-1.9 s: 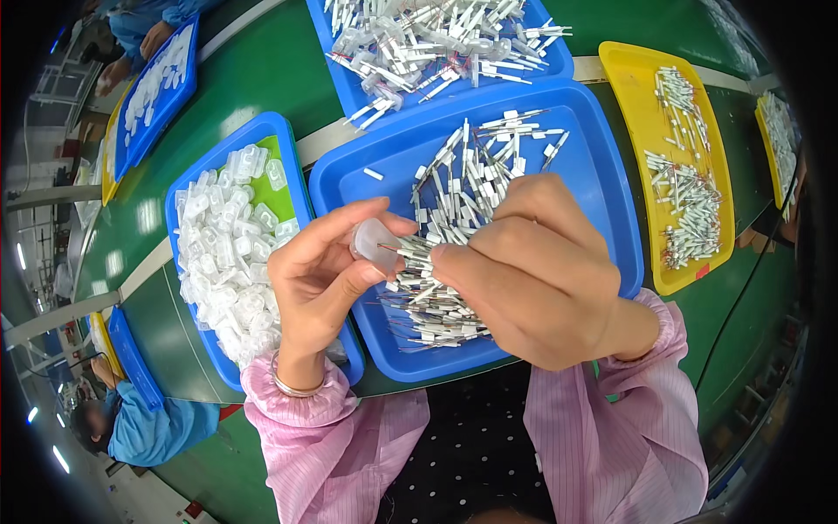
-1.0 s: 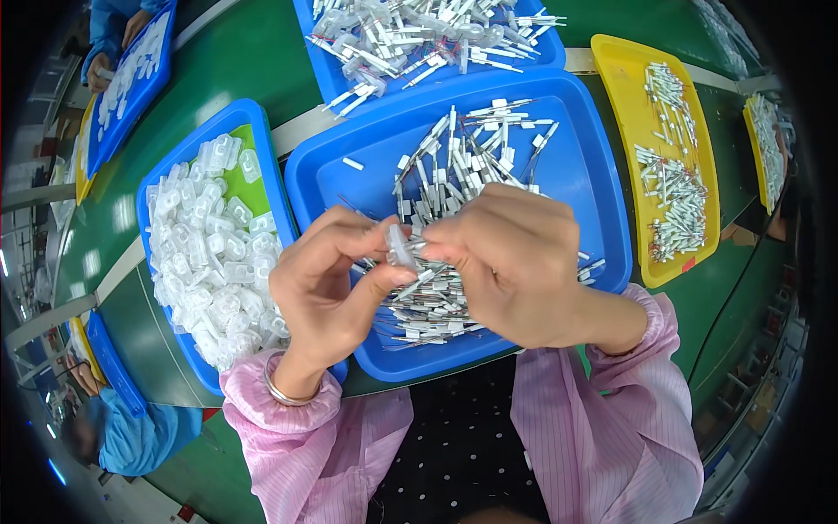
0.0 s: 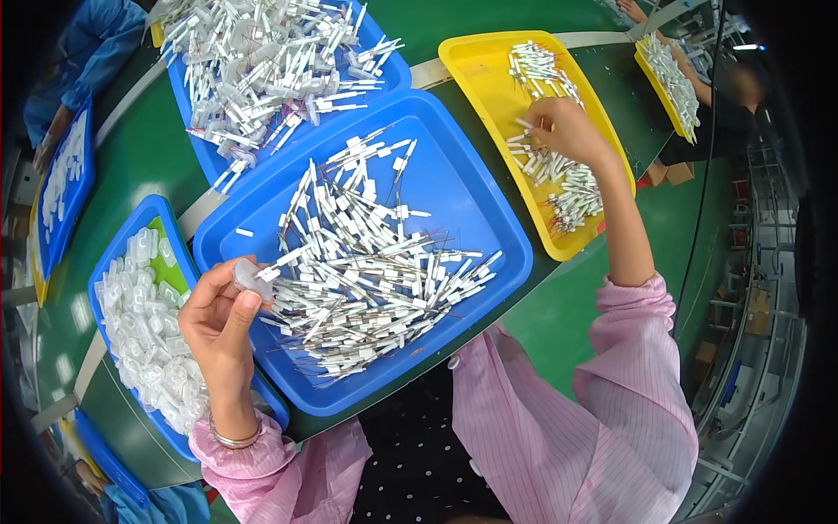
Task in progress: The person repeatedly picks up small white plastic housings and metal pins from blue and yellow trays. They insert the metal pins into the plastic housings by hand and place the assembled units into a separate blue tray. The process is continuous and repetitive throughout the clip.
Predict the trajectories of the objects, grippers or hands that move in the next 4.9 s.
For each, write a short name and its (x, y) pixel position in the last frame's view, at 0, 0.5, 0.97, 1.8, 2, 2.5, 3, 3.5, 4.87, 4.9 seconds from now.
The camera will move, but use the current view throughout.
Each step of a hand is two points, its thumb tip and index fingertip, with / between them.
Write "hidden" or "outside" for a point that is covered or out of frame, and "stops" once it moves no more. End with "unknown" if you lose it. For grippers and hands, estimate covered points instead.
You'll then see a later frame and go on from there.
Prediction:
translucent plastic housing: (251, 278) (249, 289) (233, 287) (240, 291) (238, 291) (235, 294) (241, 298) (250, 294) (252, 266) (252, 243)
metal pin with white tab: (279, 266) (273, 287) (256, 281) (270, 283) (270, 283) (269, 287) (281, 291) (283, 274) (275, 241) (274, 211)
white-sleeved pin with red wire: (526, 124) (359, 221) (319, 295) (312, 279) (313, 308) (296, 313) (285, 318) (297, 288) (301, 242) (293, 216)
left hand: (253, 292)/(243, 262) (246, 312)/(248, 256) (230, 311)/(226, 243) (241, 315)/(235, 252) (240, 315)/(234, 253) (238, 318)/(231, 252) (245, 321)/(237, 258) (261, 320)/(252, 272) (237, 283)/(221, 237) (224, 274)/(210, 230)
right hand: (539, 128)/(533, 123) (367, 227)/(355, 209) (326, 286)/(324, 281) (311, 282)/(315, 270) (316, 310)/(325, 291) (314, 324)/(313, 307) (312, 325)/(292, 307) (290, 300)/(281, 288) (285, 249)/(286, 244) (282, 231)/(285, 229)

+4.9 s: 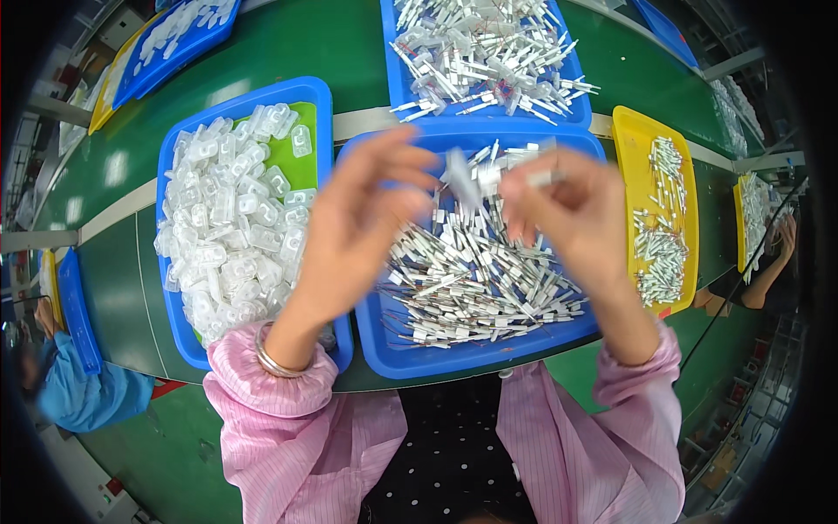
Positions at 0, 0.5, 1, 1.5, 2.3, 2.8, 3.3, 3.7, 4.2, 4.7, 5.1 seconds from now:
translucent plastic housing: hidden hidden (385, 165) (418, 200) (422, 205) (427, 220) (437, 229) (425, 239) (422, 204) (425, 198) (434, 210)
metal pin with white tab: hidden hidden (481, 166) (532, 202) (504, 219) (502, 232) (487, 234) (458, 239) (452, 210) (448, 195) (457, 211)
white-sleeved pin with red wire: hidden hidden hidden hidden hidden hidden hidden hidden hidden (596, 200) (541, 241)
left hand: (423, 190)/(421, 142) (305, 149)/(305, 127) (380, 181)/(385, 121) (398, 216)/(422, 151) (413, 227)/(425, 161) (424, 241)/(444, 192) (438, 249)/(445, 197) (432, 260)/(425, 224) (426, 221)/(420, 188) (419, 207)/(426, 162) (427, 233)/(440, 166)
right hand: (506, 187)/(502, 186) (501, 23)/(513, 27) (489, 169)/(496, 167) (533, 207)/(532, 168) (521, 227)/(530, 210) (531, 245)/(539, 229) (494, 237)/(500, 225) (472, 246)/(481, 236) (663, 206)/(662, 204) (607, 210)/(606, 192) (552, 249)/(557, 234)

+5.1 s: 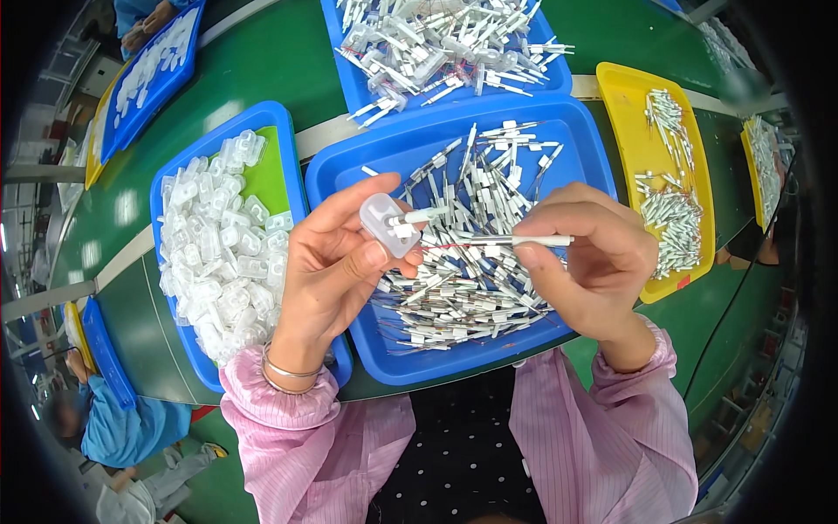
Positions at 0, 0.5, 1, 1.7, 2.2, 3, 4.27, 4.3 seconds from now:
translucent plastic housing: (389, 224) (395, 228) (402, 229) (413, 235) hidden hidden hidden hidden
metal pin with white tab: (414, 220) (435, 224) (442, 217) (462, 234) hidden hidden hidden hidden
white-sleeved pin with red wire: (508, 240) (465, 266) (468, 220) (474, 244) hidden hidden hidden hidden
translucent plastic housing: hidden hidden hidden hidden hidden (328, 183) (367, 206) (368, 206)
metal pin with white tab: hidden hidden hidden hidden hidden (437, 163) (436, 228) (439, 227)
left hand: (383, 249)/(390, 175) (393, 254)/(397, 176) (408, 254)/(407, 183) (421, 262)/(411, 211) (232, 188)/(224, 163) (300, 183)/(311, 189) (346, 221)/(369, 160) (348, 223)/(370, 161)
right hand: (524, 245)/(523, 229) (503, 286)/(508, 267) (463, 239)/(457, 221) (451, 248)/(450, 234) outside (452, 159)/(447, 153) (476, 261)/(453, 239) (476, 264)/(452, 240)

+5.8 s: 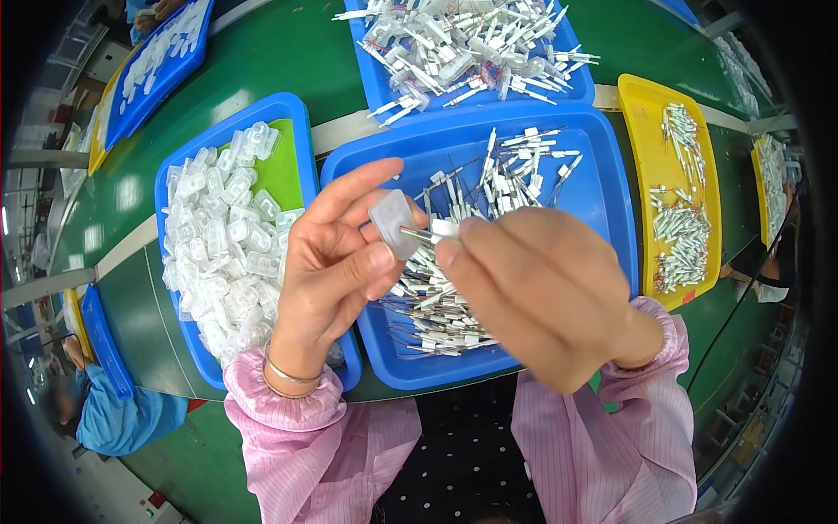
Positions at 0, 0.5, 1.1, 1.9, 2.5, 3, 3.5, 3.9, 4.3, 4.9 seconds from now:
translucent plastic housing: (395, 224) (419, 207) (408, 242) (422, 243) (419, 252) (436, 268) (404, 220) (409, 224) (412, 234) (416, 238)
metal pin with white tab: (443, 232) (462, 214) (454, 236) (454, 235) (443, 253) (476, 278) (442, 215) (437, 219) (455, 236) (470, 240)
white-sleeved pin with red wire: hidden hidden hidden hidden hidden hidden (655, 186) (593, 254) (530, 230) (497, 284)
left hand: (388, 249)/(394, 165) (408, 249)/(410, 217) (369, 232)/(409, 203) (421, 255)/(423, 211) (421, 274)/(415, 232) (434, 287)/(437, 238) (398, 230)/(401, 196) (400, 244)/(414, 196) (405, 258)/(420, 202) (418, 264)/(421, 208)
right hand: (474, 277)/(472, 256) (498, 228)/(495, 211) (488, 263)/(497, 238) (471, 237)/(471, 244) (467, 257)/(472, 249) (493, 293)/(492, 260) (667, 195)/(662, 182) (580, 272)/(589, 240) (525, 254)/(525, 213) (499, 293)/(508, 265)

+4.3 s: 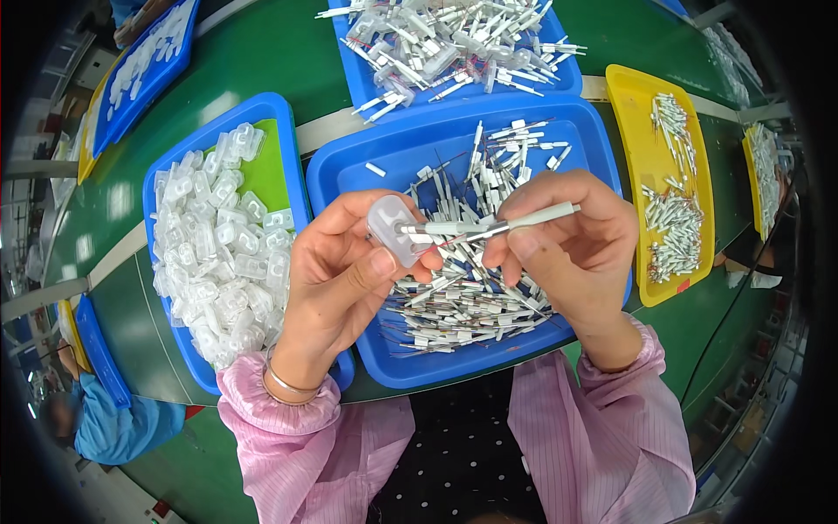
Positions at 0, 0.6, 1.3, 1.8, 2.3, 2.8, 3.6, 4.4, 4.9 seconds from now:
metal pin with white tab: (440, 231) (455, 234) (456, 239) (444, 232) (461, 229) hidden hidden hidden hidden
white-sleeved pin with red wire: (517, 221) (485, 278) (473, 238) (464, 221) (473, 219) hidden hidden hidden hidden
translucent plastic housing: hidden hidden hidden hidden hidden hidden (311, 186) (364, 201) (369, 234)
metal pin with white tab: hidden hidden hidden hidden hidden hidden (414, 181) (459, 177) (445, 204)
left hand: (390, 255)/(404, 197) (403, 260)/(405, 203) (414, 274)/(399, 229) (407, 266)/(393, 226) (419, 262)/(408, 209) (244, 224)/(254, 201) (300, 190)/(313, 150) (339, 186)/(371, 169) (409, 270)/(404, 199)
right hand: (512, 247)/(511, 204) (487, 287)/(495, 258) (455, 256)/(450, 237) (450, 250)/(441, 231) (453, 251)/(451, 230) outside (454, 176)/(434, 171) (457, 180)/(458, 180) (457, 206)/(447, 195)

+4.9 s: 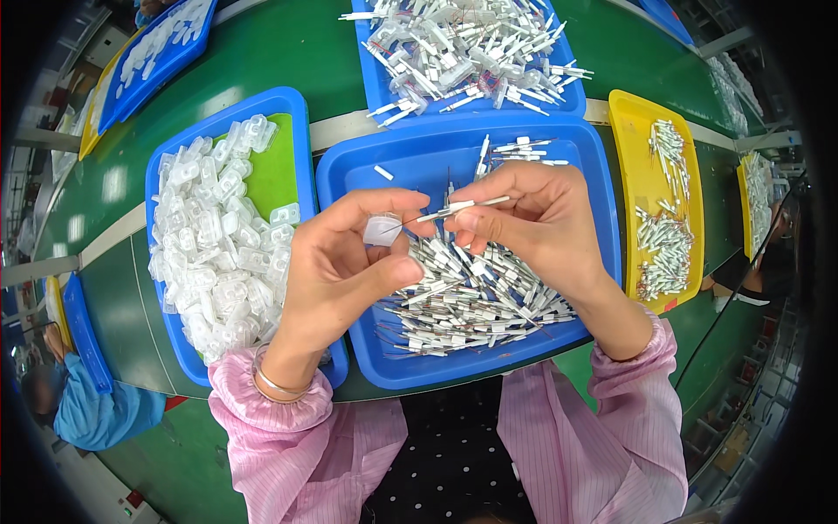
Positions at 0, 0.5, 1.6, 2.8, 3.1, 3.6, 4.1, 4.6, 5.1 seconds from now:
translucent plastic housing: (382, 231) (299, 219) (288, 243) (308, 253) (311, 269) (307, 240) (318, 243) (341, 240) (398, 227)
metal pin with white tab: (456, 208) (363, 191) (362, 225) (400, 237) (405, 249) (426, 216) (409, 231) (432, 238) (487, 227)
left hand: (420, 266)/(417, 201) (342, 210)/(335, 191) (325, 238)/(326, 221) (358, 250)/(345, 236) (366, 262)/(351, 254) (353, 235)/(346, 221) (363, 237)/(360, 229) (384, 258)/(378, 218) (400, 255)/(417, 173)
right hand: (467, 212)/(458, 201) (406, 182)/(396, 182) (453, 221)/(437, 206) (473, 225)/(455, 210) (462, 237)/(449, 226) (483, 207)/(473, 199) (460, 231)/(449, 212) (457, 241)/(439, 215) (499, 235)/(495, 211)

